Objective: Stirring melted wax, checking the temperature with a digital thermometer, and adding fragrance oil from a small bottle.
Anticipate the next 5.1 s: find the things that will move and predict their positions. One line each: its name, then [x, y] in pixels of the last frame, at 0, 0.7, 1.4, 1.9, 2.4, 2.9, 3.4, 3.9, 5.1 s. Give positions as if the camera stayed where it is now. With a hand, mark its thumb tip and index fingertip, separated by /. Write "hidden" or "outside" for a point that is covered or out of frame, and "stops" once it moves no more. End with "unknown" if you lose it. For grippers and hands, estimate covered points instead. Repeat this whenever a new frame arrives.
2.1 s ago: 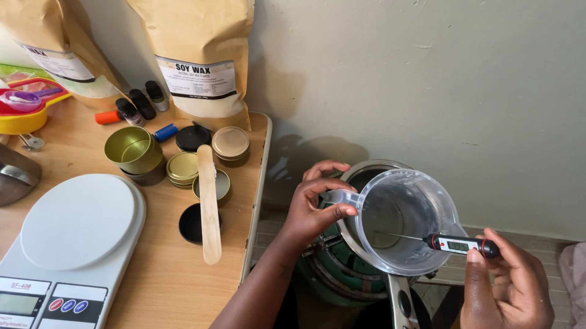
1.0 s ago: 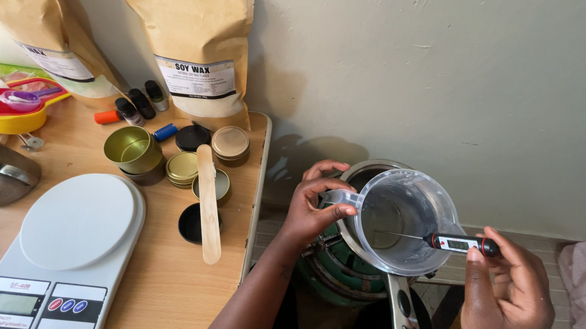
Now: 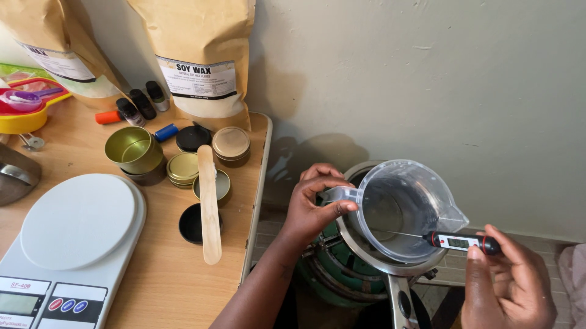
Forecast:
clear plastic measuring jug: [405, 211] [410, 194] [408, 168] [407, 175] [420, 184] [452, 205] [506, 226] outside outside
digital probe thermometer: [460, 242] [479, 229] [497, 182] [475, 162] [500, 173] [552, 196] outside outside outside
left hand: [358, 210]/[351, 194] [363, 192]/[359, 181] [365, 160]/[357, 152] [361, 161]/[353, 150] [373, 169]/[361, 156] [407, 191]/[381, 169] [455, 211]/[416, 179] [550, 260]/[480, 203] [551, 260]/[478, 201]
right hand: [472, 254]/[492, 235] [492, 243]/[512, 218] [513, 186]/[526, 160] [496, 157]/[491, 139] [525, 169]/[518, 148] outside/[580, 163] outside outside outside

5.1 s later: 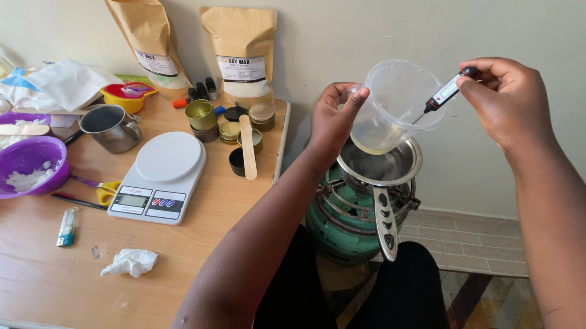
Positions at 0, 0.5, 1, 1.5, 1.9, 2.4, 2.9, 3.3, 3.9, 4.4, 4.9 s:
clear plastic measuring jug: [396, 105] [390, 111] [352, 134] [341, 153] [342, 158] [342, 153] [348, 149] [351, 144] [353, 138] stops
digital probe thermometer: [447, 92] [442, 98] [377, 130] [365, 152] [374, 162] [379, 162] [382, 157] [382, 153] [384, 145] stops
left hand: [365, 93]/[358, 91] [360, 101]/[353, 100] [320, 141]/[316, 138] [311, 159]/[308, 153] [310, 163]/[308, 155] [312, 158]/[310, 151] [320, 154]/[317, 147] [323, 149]/[322, 142] [326, 143]/[326, 138] stops
right hand: [461, 85]/[460, 71] [454, 95]/[452, 79] [384, 131]/[388, 114] [371, 158]/[376, 140] [379, 170]/[387, 151] [385, 170]/[394, 152] [387, 164]/[396, 148] [387, 159]/[395, 143] [389, 151]/[396, 136] stops

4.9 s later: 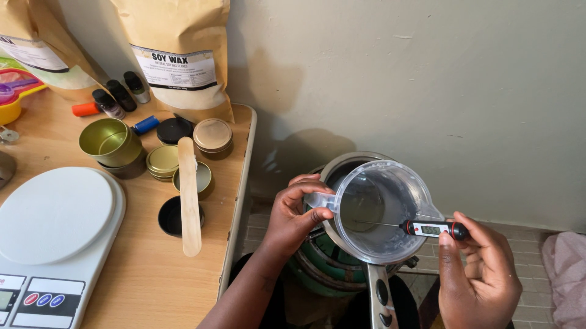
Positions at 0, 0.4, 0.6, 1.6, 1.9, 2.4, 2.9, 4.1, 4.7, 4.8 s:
digital probe thermometer: [431, 229] [431, 228] [432, 228] [430, 229] [430, 230] [430, 230] [431, 230] [414, 242] [396, 249] [398, 249]
right hand: [441, 244]/[458, 220] [441, 243]/[458, 218] [442, 243]/[458, 218] [439, 243]/[456, 219] [439, 244]/[457, 220] [439, 244]/[457, 219] [440, 244]/[457, 220] [422, 261]/[442, 241] [395, 269]/[414, 251] [397, 268]/[418, 248]

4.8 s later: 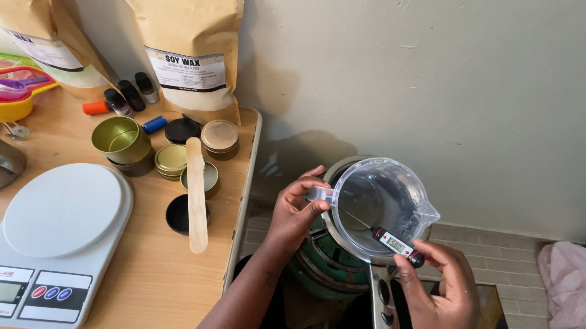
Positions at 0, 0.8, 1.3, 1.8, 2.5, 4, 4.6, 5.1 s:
digital probe thermometer: [396, 246] [408, 200] [411, 206] [414, 224] [414, 228] [437, 228] stops
right hand: [396, 265]/[416, 246] [419, 206]/[429, 182] [416, 210]/[432, 184] [429, 216]/[445, 223] [438, 238]/[444, 230] outside/[413, 312] outside/[376, 304] outside/[373, 306]

